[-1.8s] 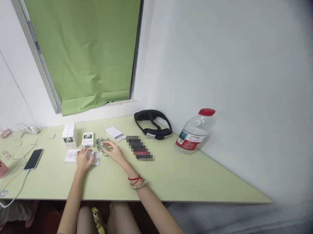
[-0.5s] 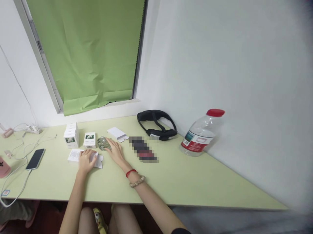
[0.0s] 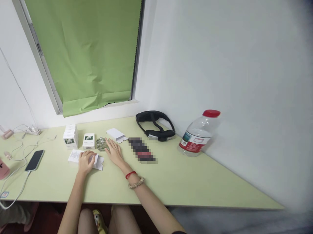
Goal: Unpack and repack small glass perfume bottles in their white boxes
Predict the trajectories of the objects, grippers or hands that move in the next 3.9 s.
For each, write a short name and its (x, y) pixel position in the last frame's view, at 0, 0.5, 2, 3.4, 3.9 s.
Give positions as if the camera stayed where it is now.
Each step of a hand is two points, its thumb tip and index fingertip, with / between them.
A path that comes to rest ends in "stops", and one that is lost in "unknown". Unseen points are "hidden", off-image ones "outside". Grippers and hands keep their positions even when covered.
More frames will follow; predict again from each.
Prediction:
white cardboard inner sleeve: (99, 163) (99, 163) (99, 163) (96, 157) (114, 148)
left hand: (94, 155)/(97, 155) (94, 155)/(97, 155) (91, 154)/(92, 154) (83, 152)/(87, 151) (82, 151)/(86, 151)
right hand: (106, 148)/(104, 139) (105, 150)/(106, 138) (106, 149)/(105, 148) (101, 156)/(99, 147) (122, 141)/(118, 135)

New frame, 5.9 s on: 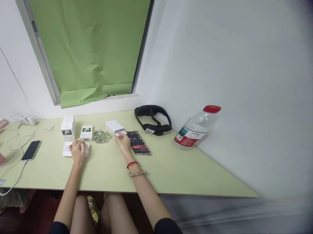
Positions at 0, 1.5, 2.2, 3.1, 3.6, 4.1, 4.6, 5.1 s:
right hand: (116, 136)/(117, 133) (114, 136)/(116, 133) (117, 132)/(116, 129) (120, 131)/(117, 131) (116, 133)/(114, 131) (118, 133)/(118, 132) (118, 132)/(117, 131) (115, 133)/(114, 133)

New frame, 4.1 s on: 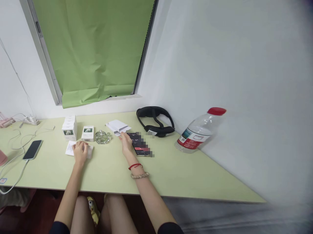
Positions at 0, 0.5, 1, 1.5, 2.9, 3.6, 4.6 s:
white cardboard inner sleeve: (119, 126) (116, 124) (113, 126) (112, 126) hidden (114, 126) (114, 126)
left hand: (84, 144)/(88, 146) (84, 144)/(88, 146) (84, 144)/(88, 146) (84, 144)/(88, 146) (84, 144)/(88, 146) (85, 144)/(89, 146) (90, 148)/(92, 150)

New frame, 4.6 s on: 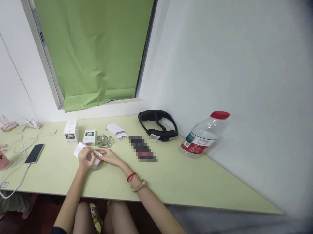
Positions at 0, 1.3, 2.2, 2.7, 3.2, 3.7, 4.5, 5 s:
white box with green picture: (87, 155) (92, 138) (90, 137) (90, 134) stops
left hand: (92, 152)/(94, 154) (83, 149)/(80, 143) (90, 147)/(86, 146) (89, 150)/(91, 146) (91, 152)/(92, 141) (91, 153)/(91, 141) (93, 147)/(82, 138) (92, 148)/(89, 138)
right hand: (95, 157)/(94, 152) (117, 138)/(117, 136) stops

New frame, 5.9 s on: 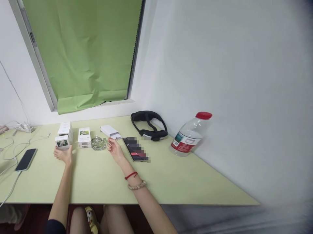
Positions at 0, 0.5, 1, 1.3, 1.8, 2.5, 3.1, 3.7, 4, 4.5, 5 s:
white box with dark green picture: (62, 142) (70, 147) (71, 150) (70, 149) (71, 150) (67, 150) (80, 155) (82, 156) (78, 158) (77, 161) (77, 158)
left hand: (70, 146)/(56, 146) (76, 150)/(66, 147) (76, 152)/(63, 146) (77, 152)/(62, 148) (78, 152)/(66, 150) (71, 151)/(63, 151) (82, 159)/(79, 156) (82, 161)/(82, 154) (79, 162)/(80, 156) (75, 165)/(77, 158) (76, 163)/(76, 157)
right hand: (109, 140)/(110, 140) (101, 148)/(100, 146) (91, 164)/(92, 163) (92, 159)/(92, 158) (89, 164)/(89, 164) (81, 157)/(81, 157) (85, 149)/(84, 151) (87, 152)/(88, 149) (86, 153)/(88, 153) stops

